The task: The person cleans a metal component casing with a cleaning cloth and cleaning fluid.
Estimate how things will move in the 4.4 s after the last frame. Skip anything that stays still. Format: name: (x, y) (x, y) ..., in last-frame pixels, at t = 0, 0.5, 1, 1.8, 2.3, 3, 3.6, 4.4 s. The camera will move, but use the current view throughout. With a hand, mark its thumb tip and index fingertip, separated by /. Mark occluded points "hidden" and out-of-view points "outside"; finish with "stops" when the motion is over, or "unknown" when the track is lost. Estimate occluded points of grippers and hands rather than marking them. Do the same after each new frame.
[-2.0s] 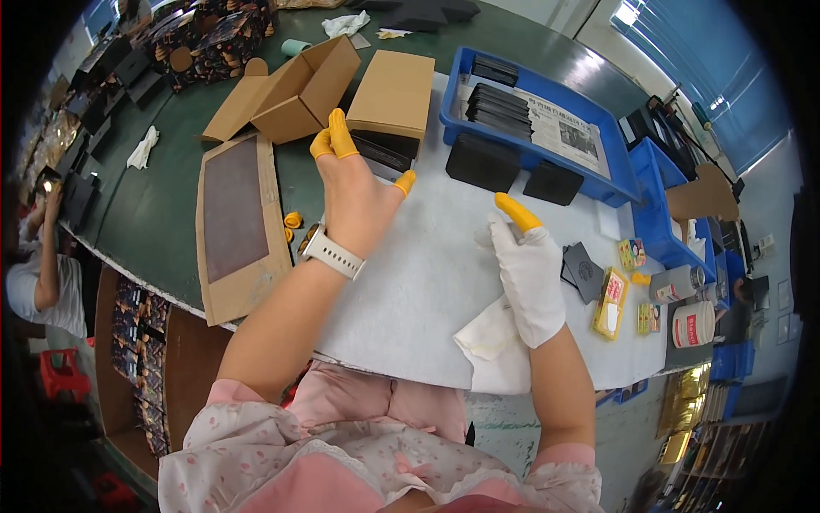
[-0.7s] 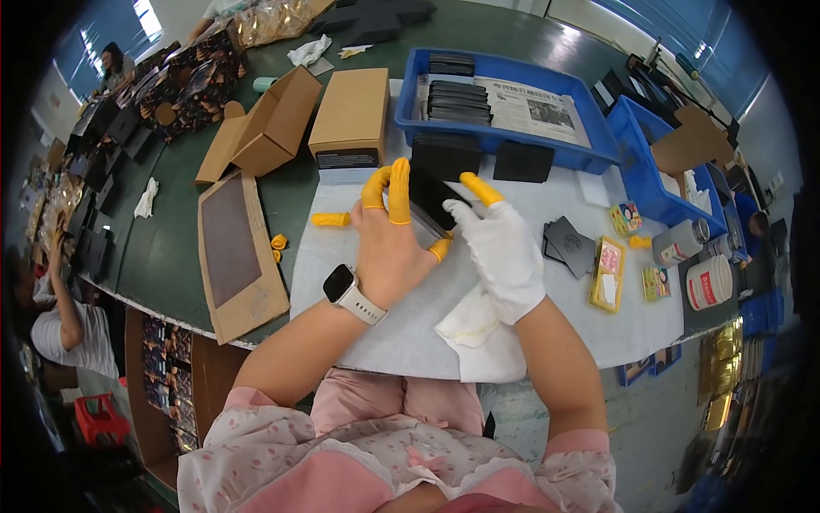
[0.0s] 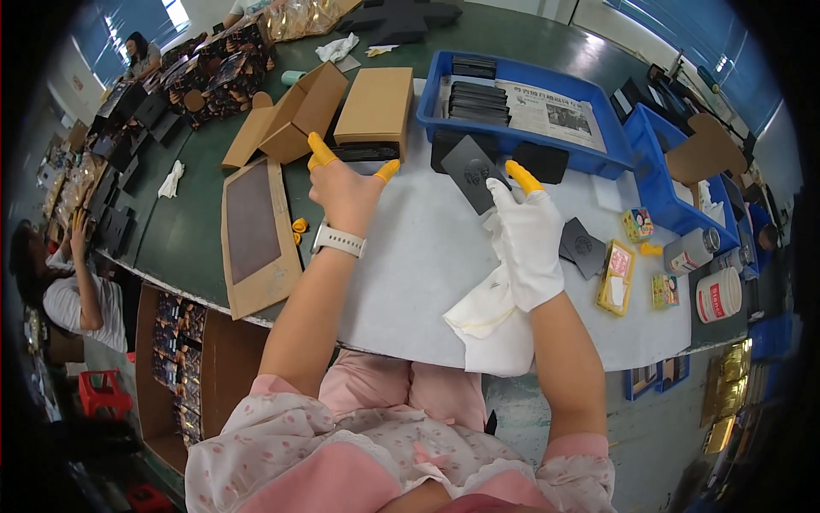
black metal plate with round emblem: (475, 174) (475, 188) (450, 204) (448, 207) (452, 211) (460, 223) (469, 210) (483, 214)
left hand: (389, 169)/(337, 165) (434, 198)/(381, 156) (474, 248)/(429, 193) (467, 253)/(423, 188) (465, 258)/(422, 194) (467, 274)/(434, 203) (470, 272)/(434, 204) (453, 253)/(446, 226)
right hand: (493, 186)/(501, 178) (500, 184)/(514, 171) (472, 212)/(494, 187) (503, 191)/(509, 176) (495, 196)/(503, 175) (519, 180)/(514, 173) (498, 193)/(502, 173) (540, 175)/(529, 174)

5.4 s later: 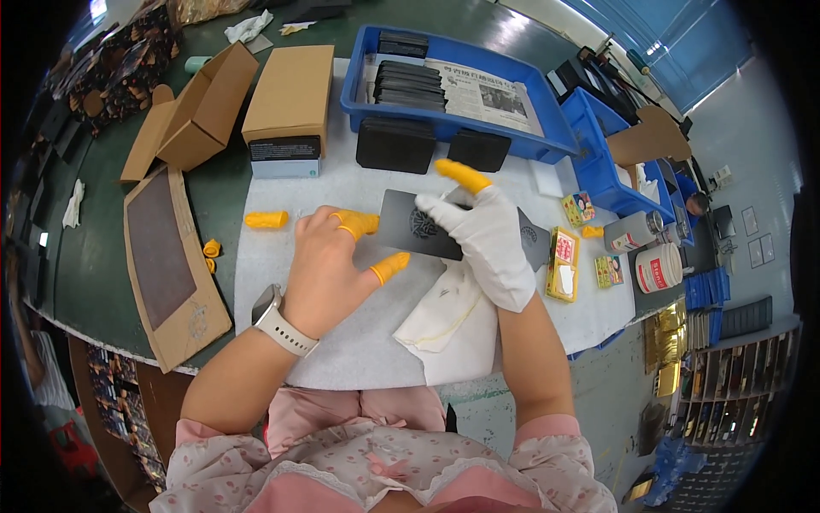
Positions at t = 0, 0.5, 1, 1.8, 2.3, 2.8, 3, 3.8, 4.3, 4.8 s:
black metal plate with round emblem: (424, 224) (479, 157) stops
black metal plate with round emblem: (393, 150) (393, 150) (393, 150) (398, 177) (403, 208) (418, 240) (416, 237) (391, 219) (427, 259) (431, 200)
left hand: (395, 262)/(373, 228) (391, 256)/(378, 213) (385, 207)/(359, 157) (377, 224)/(334, 150) (403, 251)/(374, 158) (409, 274)/(401, 176) (412, 276)/(388, 173) (420, 275)/(358, 188) (433, 315)/(413, 222) (420, 288)/(381, 203)
right hand: (443, 183)/(445, 165) (504, 170)/(518, 152) (417, 180)/(435, 164) (414, 194)/(434, 167) (398, 221)/(402, 208) (488, 165)/(486, 156) (434, 187)/(435, 169) (417, 209)/(432, 176) (469, 170)/(480, 152) (453, 178)/(464, 162)

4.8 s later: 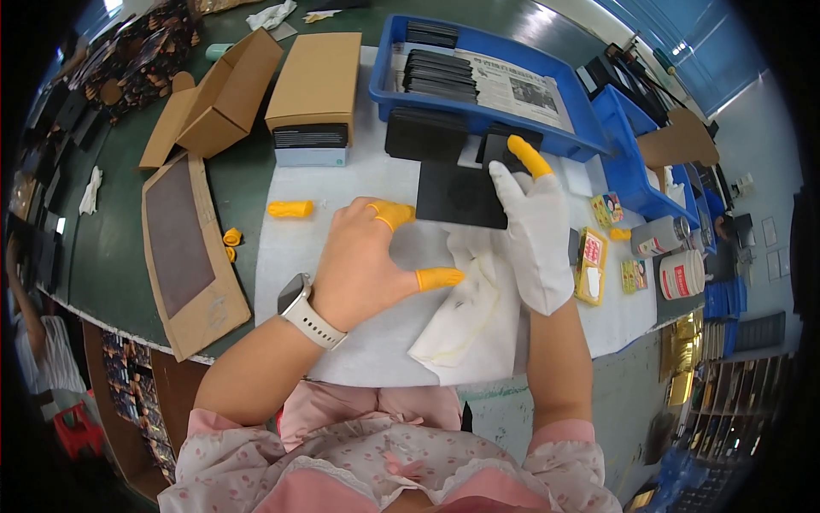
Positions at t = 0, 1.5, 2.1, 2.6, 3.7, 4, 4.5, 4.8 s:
black metal plate with round emblem: (463, 195) (458, 211) (455, 212) (458, 208) (547, 215) (537, 215) (549, 215) (549, 215)
left hand: (447, 285)/(411, 196) (433, 257)/(417, 192) (429, 258)/(420, 189) (425, 255)/(412, 184) (409, 229)/(392, 170) (405, 223)/(392, 164) (410, 200)/(388, 147) (411, 194)/(387, 147)
right hand: (486, 173)/(496, 157) (485, 180)/(504, 159) (497, 181)/(498, 156) (487, 191)/(494, 160) (562, 192)/(565, 176) (558, 178)/(557, 157) (450, 190)/(469, 155) (454, 187)/(472, 153)

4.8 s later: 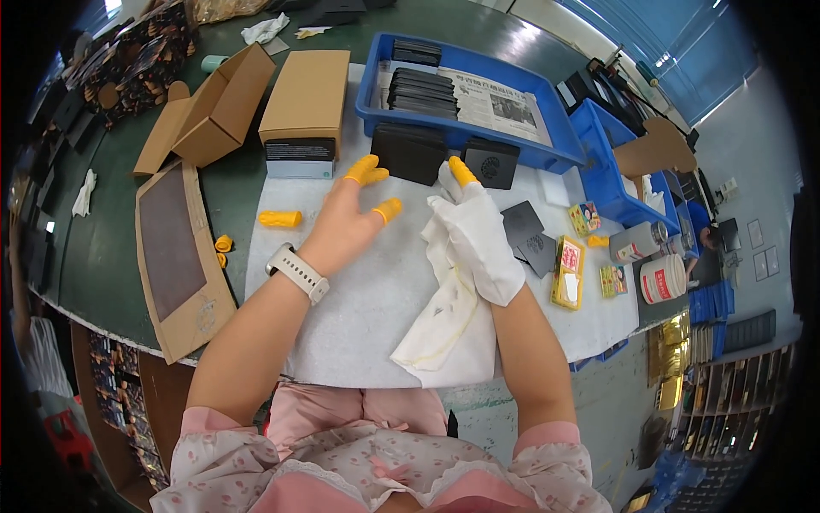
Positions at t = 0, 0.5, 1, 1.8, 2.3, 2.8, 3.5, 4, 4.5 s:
black metal plate with round emblem: (409, 159) (408, 162) (407, 163) (410, 160) (431, 176) (423, 225) (422, 230) (432, 220) (426, 213)
left hand: (394, 206)/(372, 161) (388, 200)/(363, 155) (385, 200)/(360, 156) (395, 215)/(369, 166) (398, 245)/(368, 184) (413, 259)/(408, 204) (411, 264)/(408, 208) (409, 260)/(393, 191) (412, 257)/(390, 191)
right hand: (435, 198)/(452, 167) (439, 196)/(453, 168) (437, 196)/(452, 164) (441, 194)/(454, 165) (447, 186)/(470, 167) (501, 168)/(507, 156) (456, 187)/(459, 174) (465, 183)/(470, 189) (492, 173)/(486, 164)

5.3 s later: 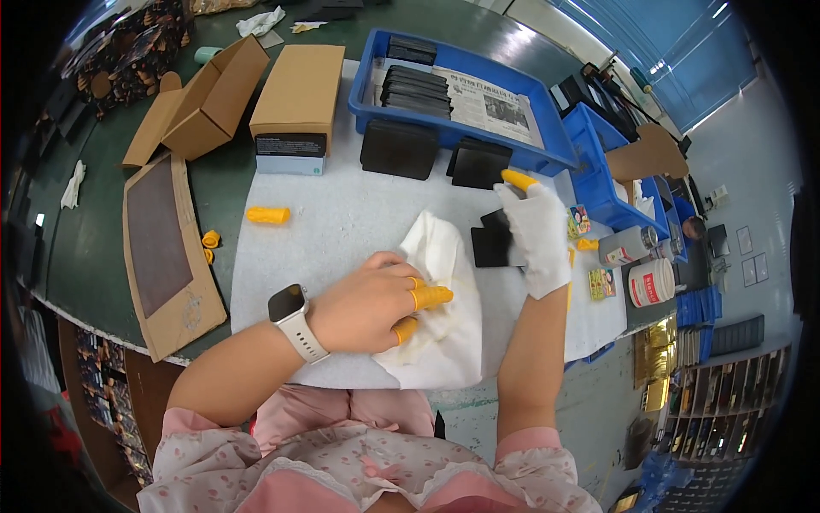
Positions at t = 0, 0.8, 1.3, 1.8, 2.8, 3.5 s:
black metal plate with round emblem: (397, 154) (397, 154) (419, 165) (430, 191) (427, 219) (429, 216)
white cleaning cloth: (437, 308) (379, 329) stops
left hand: (406, 329)/(437, 298) (382, 211)/(364, 168) (381, 206)/(365, 157) (421, 257)/(403, 170) (389, 253)/(388, 187) (392, 256)/(386, 195)
right hand: (500, 192)/(507, 184) (412, 201)/(416, 182) (436, 185)/(460, 162) (392, 224)/(408, 195) (465, 178)/(462, 173) (485, 170)/(475, 156)

